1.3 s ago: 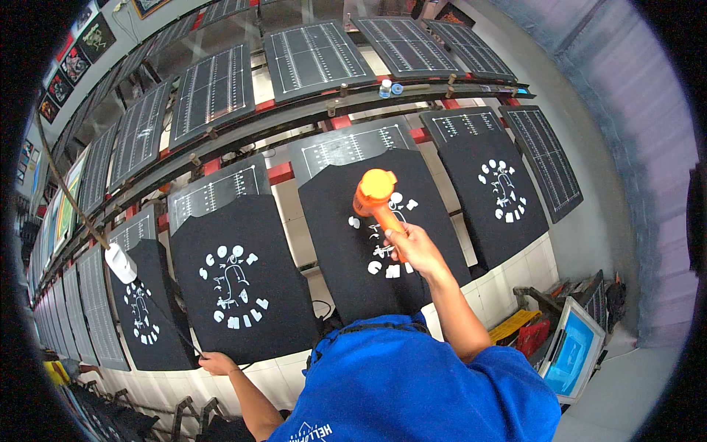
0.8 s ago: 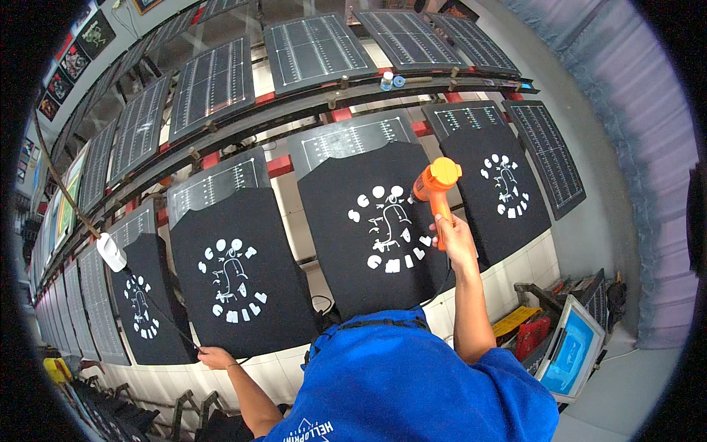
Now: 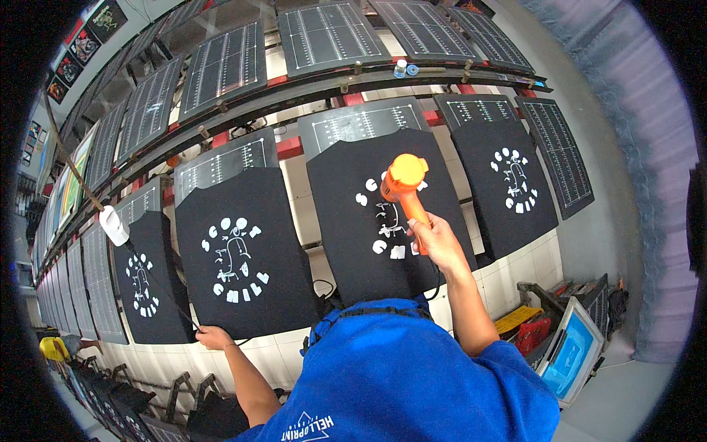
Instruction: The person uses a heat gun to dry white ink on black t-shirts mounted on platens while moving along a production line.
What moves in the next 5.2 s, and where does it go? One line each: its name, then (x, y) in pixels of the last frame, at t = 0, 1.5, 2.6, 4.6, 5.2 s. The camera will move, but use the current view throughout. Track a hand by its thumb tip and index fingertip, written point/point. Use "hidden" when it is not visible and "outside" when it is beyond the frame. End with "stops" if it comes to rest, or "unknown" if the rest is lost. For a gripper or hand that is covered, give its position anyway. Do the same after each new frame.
orange heat gun: (404, 186) (436, 198) (232, 220) (234, 220) (220, 222)
black power cord with white socket: (154, 278) (129, 307) (96, 321) (88, 270) (88, 270)
left hand: (199, 327)/(201, 332) (176, 364)/(180, 367) (128, 344)/(134, 349) unknown
right hand: (413, 220)/(409, 222) (433, 231)/(428, 232) (237, 258)/(248, 263) (237, 261)/(247, 263) (226, 262)/(238, 265)

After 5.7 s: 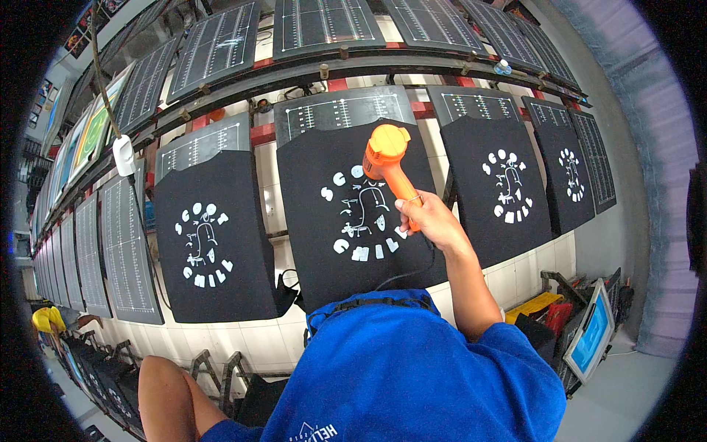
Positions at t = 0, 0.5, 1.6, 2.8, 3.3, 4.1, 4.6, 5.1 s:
orange heat gun: (387, 157) (379, 159) (391, 147) (369, 145) (363, 146) (355, 149) (341, 152) (337, 157)
right hand: (397, 201)/(398, 206) (393, 201)/(395, 205) (394, 187)/(396, 194) (377, 185)/(379, 193) (372, 189)/(375, 196) (364, 192)/(368, 198) (356, 192)/(362, 197) (352, 201)/(357, 205)

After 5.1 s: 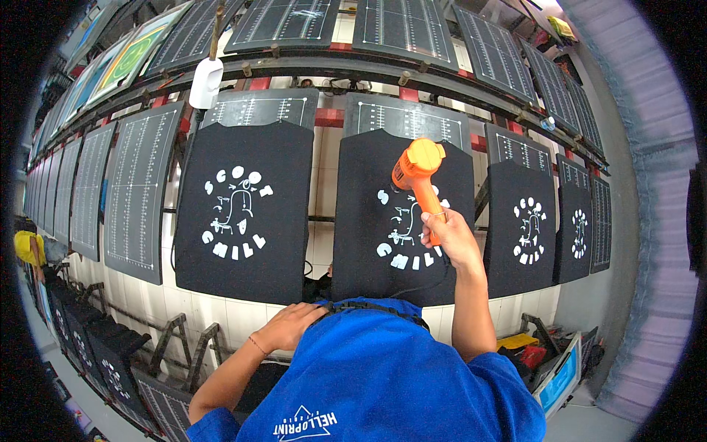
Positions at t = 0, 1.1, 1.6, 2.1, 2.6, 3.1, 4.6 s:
orange heat gun: (419, 169) (406, 176) (408, 175) (416, 188) (443, 185) (440, 184) (456, 207)
right hand: (423, 214)/(422, 218) (414, 223)/(413, 228) (416, 223)/(415, 227) (428, 232)/(426, 234) (445, 227)/(443, 233) (442, 227)/(440, 231) (456, 249)/(455, 254)

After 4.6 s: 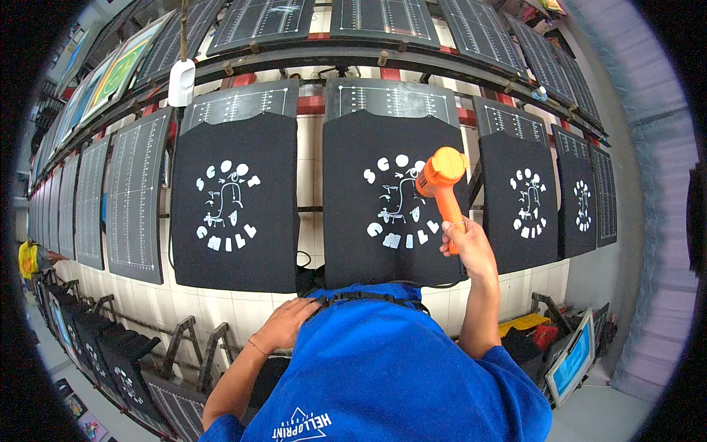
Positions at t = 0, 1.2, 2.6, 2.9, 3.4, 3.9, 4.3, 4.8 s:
orange heat gun: (442, 178) (415, 170) (407, 183) (413, 183) (429, 165) (426, 168) (430, 187) (415, 203)
left hand: (315, 329)/(318, 304) (200, 265)/(191, 279) stops
right hand: (445, 221)/(446, 227) (426, 215)/(424, 219) (420, 229)/(419, 232) (425, 229)/(424, 232) (434, 211)/(432, 213) (434, 213)/(432, 215) (437, 233)/(435, 234) (428, 249)/(427, 251)

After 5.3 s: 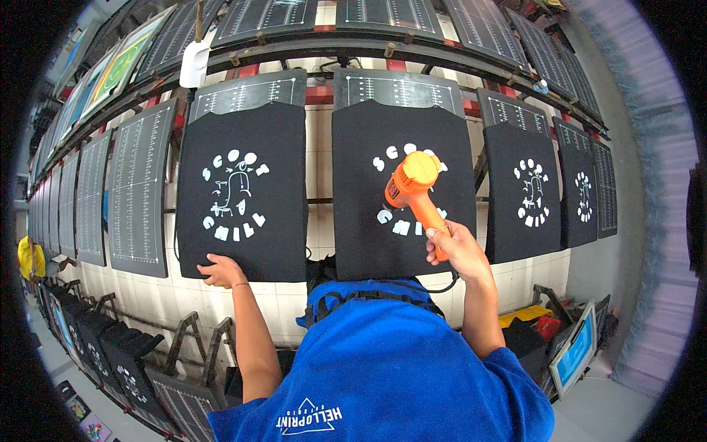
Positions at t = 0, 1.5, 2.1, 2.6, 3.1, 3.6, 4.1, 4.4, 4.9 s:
orange heat gun: (413, 186) (437, 191) (442, 152) (452, 185) (452, 188) (452, 195) (456, 184) (414, 204) (404, 207)
right hand: (426, 230)/(425, 234) (437, 237)/(434, 240) (439, 193)/(436, 199) (447, 226)/(445, 231) (451, 230)/(448, 235) (450, 239)/(449, 243) (452, 228)/(449, 232) (428, 254)/(425, 255) (420, 254)/(419, 255)

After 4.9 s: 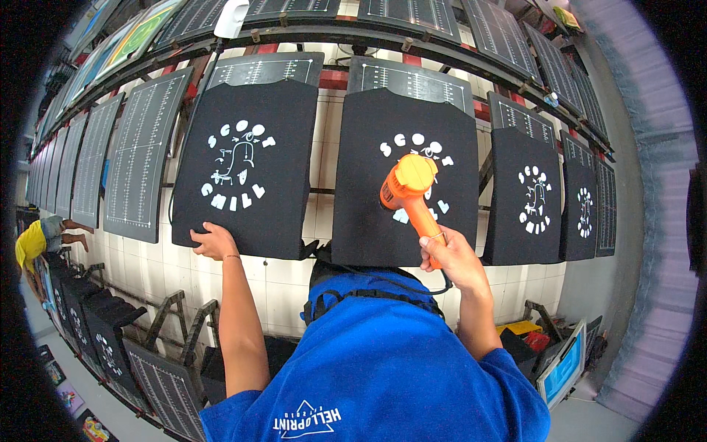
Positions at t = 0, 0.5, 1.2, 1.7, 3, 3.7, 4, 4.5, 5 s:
orange heat gun: (409, 188) (413, 178) (425, 199) (421, 202) (442, 201) (452, 201) (451, 206) (457, 210) (464, 201)
right hand: (422, 237)/(420, 239) (421, 228)/(419, 232) (435, 250)/(433, 250) (434, 252)/(432, 252) (444, 251)/(440, 251) (455, 248)/(450, 250) (454, 254)/(449, 257) (460, 257)/(456, 260) (463, 246)/(459, 248)

